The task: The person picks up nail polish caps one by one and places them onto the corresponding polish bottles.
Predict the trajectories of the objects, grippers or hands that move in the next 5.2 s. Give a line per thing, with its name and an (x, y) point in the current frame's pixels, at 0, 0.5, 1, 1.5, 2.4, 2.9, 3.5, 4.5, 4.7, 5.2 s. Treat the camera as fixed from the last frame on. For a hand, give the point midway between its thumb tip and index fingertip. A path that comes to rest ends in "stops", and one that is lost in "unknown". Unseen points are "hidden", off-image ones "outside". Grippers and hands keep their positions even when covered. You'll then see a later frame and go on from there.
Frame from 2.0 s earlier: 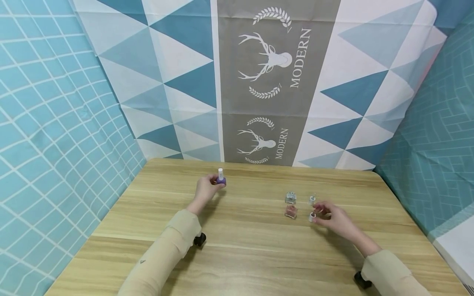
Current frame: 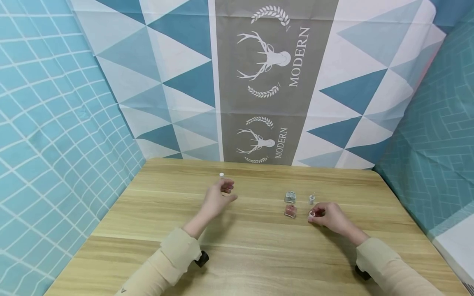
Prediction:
pink nail polish bottle: (290, 211) (290, 211) (290, 211) (291, 212) (290, 211) (283, 209) (278, 206) (267, 192) (264, 192) (263, 198)
white cap with pink brush: (312, 215) (312, 216) (312, 215) (312, 216) (311, 215) (310, 211) (312, 198) (307, 178) (304, 179) (303, 182)
left hand: (231, 190) (261, 203) (281, 206) (287, 210) (288, 214) (281, 212) (275, 208) (263, 193) (261, 193) (260, 198)
right hand: (307, 219) (307, 220) (307, 220) (307, 220) (307, 220) (305, 214) (306, 202) (303, 182) stops

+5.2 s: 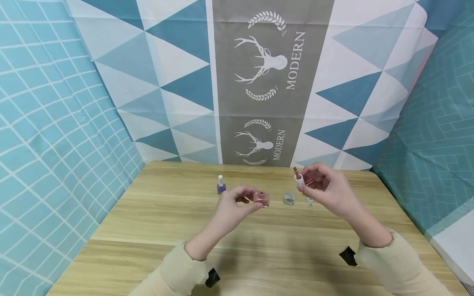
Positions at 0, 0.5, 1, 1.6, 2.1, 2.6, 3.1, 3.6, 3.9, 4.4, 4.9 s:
pink nail polish bottle: (261, 199) (261, 204) (262, 207) (263, 208) (264, 209) (267, 212) (267, 213) (269, 213) (270, 213) (270, 212) (271, 208)
white cap with pink brush: (300, 183) (293, 189) (288, 194) (284, 196) (283, 197) (279, 197) (279, 198) (277, 199) (275, 199) (274, 199) (273, 196)
left hand: (258, 200) (258, 205) (259, 208) (261, 209) (262, 209) (265, 211) (265, 212) (266, 212) (266, 212) (267, 210) (267, 206)
right hand: (297, 184) (289, 190) (282, 196) (279, 198) (277, 200) (275, 199) (274, 200) (272, 201) (270, 202) stops

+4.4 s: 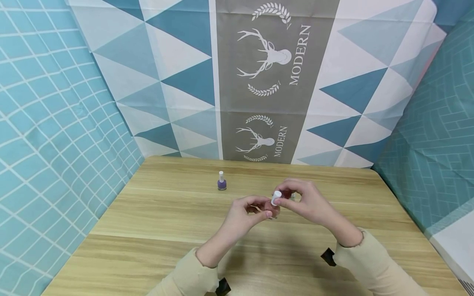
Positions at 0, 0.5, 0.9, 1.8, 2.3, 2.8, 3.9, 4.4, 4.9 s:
right hand: (271, 201) (270, 198) (269, 196) (269, 191) (270, 192) (269, 193) stops

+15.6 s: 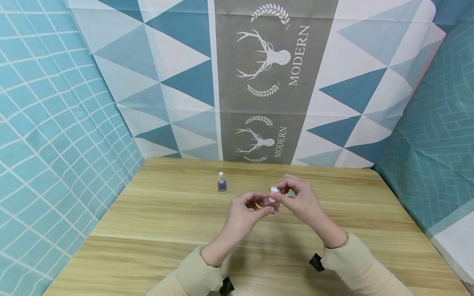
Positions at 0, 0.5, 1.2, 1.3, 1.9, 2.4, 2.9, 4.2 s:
pink nail polish bottle: (273, 205) (273, 207) (273, 206) (272, 206) (271, 201) (251, 187) (230, 177) (204, 176)
white cap with pink brush: (273, 194) (274, 197) (274, 195) (274, 195) (272, 191) (250, 177) (229, 168) (202, 169)
left hand: (268, 204) (269, 205) (269, 203) (270, 204) (266, 199) (247, 186) (225, 176) (198, 175)
right hand: (268, 195) (266, 197) (267, 196) (266, 196) (271, 186) (299, 171) (315, 174) (316, 190)

